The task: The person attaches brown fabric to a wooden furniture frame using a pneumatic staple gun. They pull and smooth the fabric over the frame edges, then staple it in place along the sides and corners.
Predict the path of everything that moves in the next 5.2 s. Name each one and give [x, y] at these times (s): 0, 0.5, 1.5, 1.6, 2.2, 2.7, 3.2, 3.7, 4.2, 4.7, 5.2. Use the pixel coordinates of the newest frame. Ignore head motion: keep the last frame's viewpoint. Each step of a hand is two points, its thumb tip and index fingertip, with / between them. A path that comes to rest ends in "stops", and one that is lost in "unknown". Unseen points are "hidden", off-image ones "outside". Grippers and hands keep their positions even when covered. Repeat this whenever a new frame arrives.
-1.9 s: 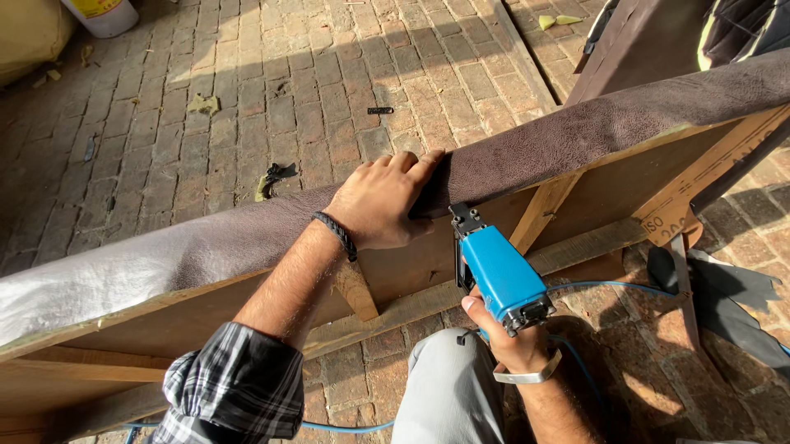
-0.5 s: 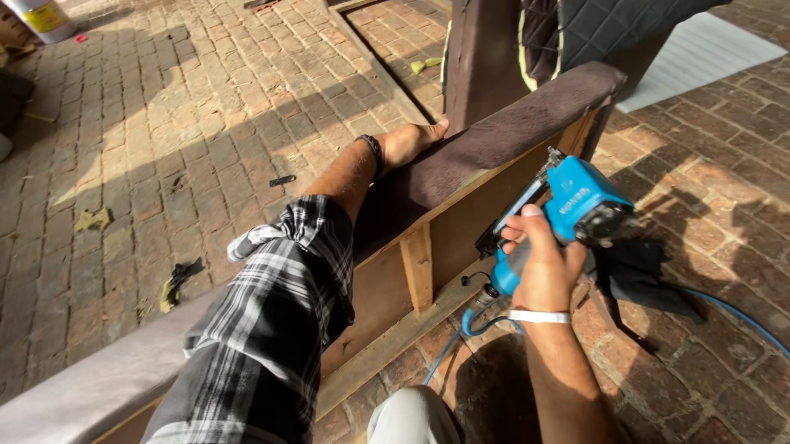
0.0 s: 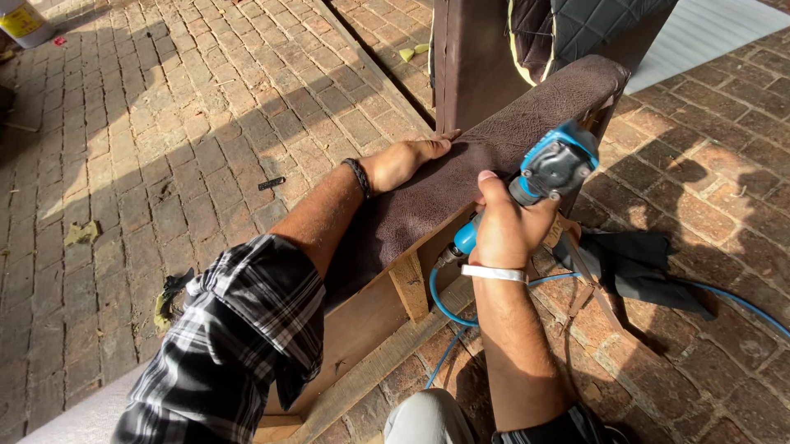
blue pneumatic staple gun: [547, 173] [552, 185] [595, 175] [589, 179] [525, 226] [516, 238] [510, 241] [502, 242] [573, 197] [542, 199] [487, 239]
brown upholstery fabric: [413, 203] [439, 192] [503, 138] [507, 137] [414, 179] [416, 200] [415, 194] [416, 200] [474, 151] [478, 146] [388, 193]
left hand: [442, 150]/[455, 147] [511, 121]/[509, 89] [494, 171]/[533, 109] [491, 173]/[535, 107] [434, 125]/[452, 135] [452, 170]/[465, 123] [458, 150]/[471, 123] [465, 161]/[483, 116] [465, 185]/[503, 126] [457, 191]/[501, 121] [415, 147]/[427, 129]
right hand: [486, 174]/[518, 171] [491, 179]/[516, 182] [573, 206]/[570, 175] [567, 211]/[565, 180] [516, 258]/[520, 240] [500, 268]/[503, 269] [500, 270]/[507, 256] [483, 270]/[491, 266] [544, 229]/[542, 201] [523, 234]/[517, 205] [476, 266]/[488, 255]

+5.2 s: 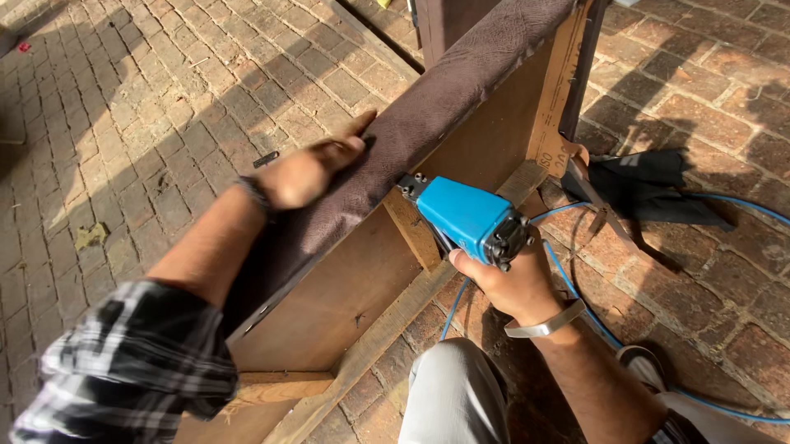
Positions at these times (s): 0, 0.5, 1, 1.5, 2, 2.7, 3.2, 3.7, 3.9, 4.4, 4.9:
blue pneumatic staple gun: [467, 221] [493, 218] [491, 210] [474, 220] [463, 240] [448, 239] [412, 274] [439, 268] [492, 245] [567, 251] [484, 268]
brown upholstery fabric: [346, 191] [394, 144] [399, 147] [322, 216] [369, 169] [366, 174] [334, 203] [342, 194] [274, 275] [290, 261] [283, 253]
left hand: [364, 134]/[378, 108] [399, 191]/[421, 134] [397, 211]/[428, 133] [355, 149]/[359, 148] [381, 222]/[389, 151] [372, 232]/[390, 144] [333, 159]/[373, 132] [328, 155]/[349, 122] [370, 197]/[349, 165] [416, 167]/[348, 147] [419, 158]/[365, 149]
right hand: [460, 253]/[471, 238] [477, 250]/[480, 233] [473, 244]/[471, 218] [458, 256]/[467, 235] [447, 267]/[456, 240] [430, 272]/[440, 251] [398, 302]/[411, 308] [423, 295]/[435, 294] [468, 272]/[480, 255] [586, 268]/[583, 225] [504, 280]/[489, 251]

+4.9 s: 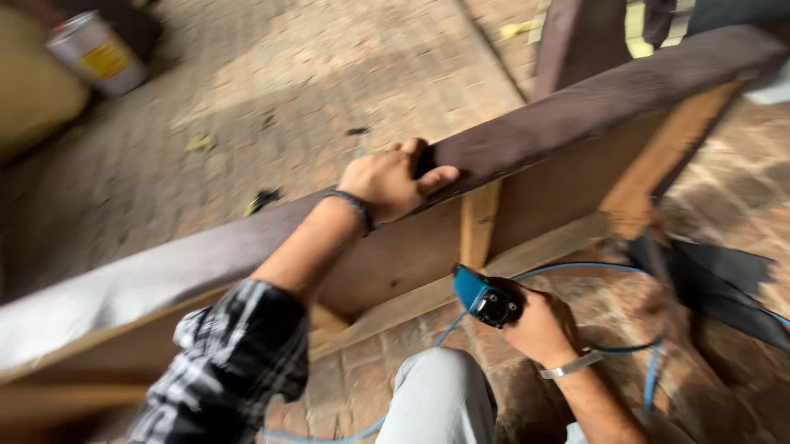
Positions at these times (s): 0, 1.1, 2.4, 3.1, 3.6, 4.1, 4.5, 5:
blue pneumatic staple gun: [485, 297] [373, 390] [319, 420] [322, 403] [296, 431] stops
brown upholstery fabric: [309, 216] [265, 236] hidden hidden [199, 293] [182, 299] [121, 320] [74, 343]
left hand: [448, 174]/[409, 152] [389, 165]/[363, 171] unknown
right hand: [499, 315]/[496, 284] [376, 406]/[360, 374] [320, 437]/[337, 419] [323, 419]/[338, 399] [248, 406]/[259, 389] [182, 358]/[160, 288] [169, 338]/[169, 311] [107, 343]/[88, 349]

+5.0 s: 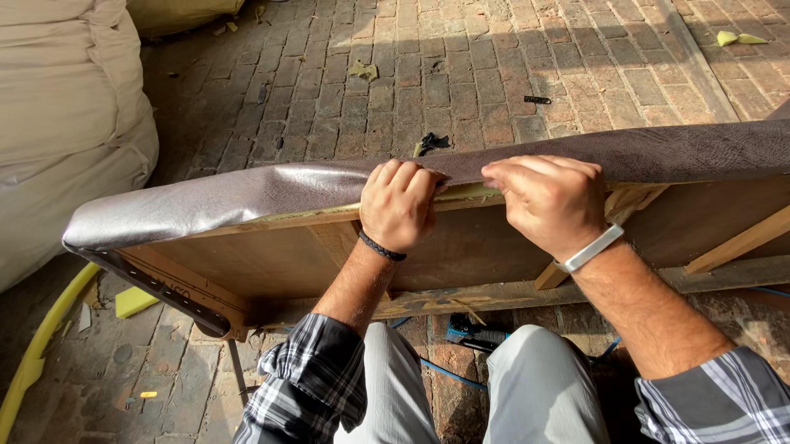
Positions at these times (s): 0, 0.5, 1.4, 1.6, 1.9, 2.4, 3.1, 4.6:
blue pneumatic staple gun: [470, 333] [470, 333] [464, 324] [460, 336] [449, 350] [515, 268] [485, 257] [618, 197]
brown upholstery fabric: [459, 169] [469, 166] [479, 162] [481, 168] [480, 165] [487, 163] [490, 160] [582, 159]
left hand: [435, 184]/[430, 179] [455, 144]/[432, 158] [468, 193]/[464, 128] [469, 196]/[466, 132] [470, 200]/[464, 131] [458, 211]/[465, 128] [441, 211]/[467, 128] [541, 194]/[572, 136]
right hand: [503, 173]/[490, 174] [495, 190]/[491, 190] [476, 340]/[481, 312] [482, 348]/[478, 331] [465, 373]/[470, 361] [481, 290]/[493, 283] [458, 278]/[466, 287] [550, 196]/[577, 202]

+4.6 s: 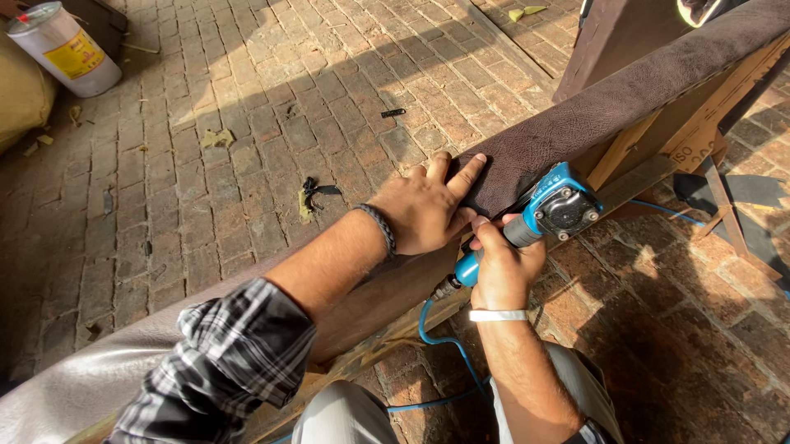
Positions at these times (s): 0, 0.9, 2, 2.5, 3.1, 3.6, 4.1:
blue pneumatic staple gun: [547, 210] [537, 237] [459, 284] [605, 177] [611, 161] [596, 198] [568, 203]
brown upholstery fabric: [494, 173] [441, 186] [406, 207] [444, 170] [479, 173] [511, 132] [510, 135]
left hand: [471, 218]/[475, 153] [431, 191]/[419, 153] [357, 166]/[386, 143] [463, 132]/[466, 135] [512, 130]/[515, 108] [509, 175]/[536, 122] [490, 193]/[537, 123]
right hand: [478, 215]/[504, 213] [507, 268]/[513, 263] [443, 314]/[449, 313] [561, 182]/[563, 185] [541, 164]/[565, 162] [559, 224]/[570, 213] [543, 229]/[548, 204]

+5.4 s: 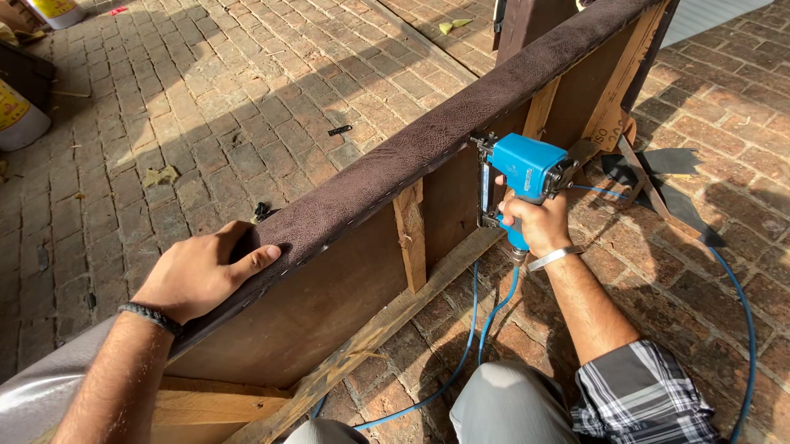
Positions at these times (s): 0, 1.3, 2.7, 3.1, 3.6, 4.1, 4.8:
blue pneumatic staple gun: [526, 173] [365, 353] outside outside outside outside outside
brown upholstery fabric: [352, 194] [332, 239] [159, 340] [168, 324] [201, 308] [217, 304] [211, 318]
left hand: [276, 248]/[251, 234] [283, 236]/[265, 252] [59, 361]/[67, 358] [80, 348]/[83, 352] [103, 340]/[97, 345] [112, 343]/[111, 346] [148, 388]/[100, 331]
right hand: [509, 204]/[506, 181] [386, 346]/[364, 339] outside/[258, 433] [288, 438]/[263, 432] [294, 437]/[270, 426] outside/[270, 438] [141, 369]/[131, 366]

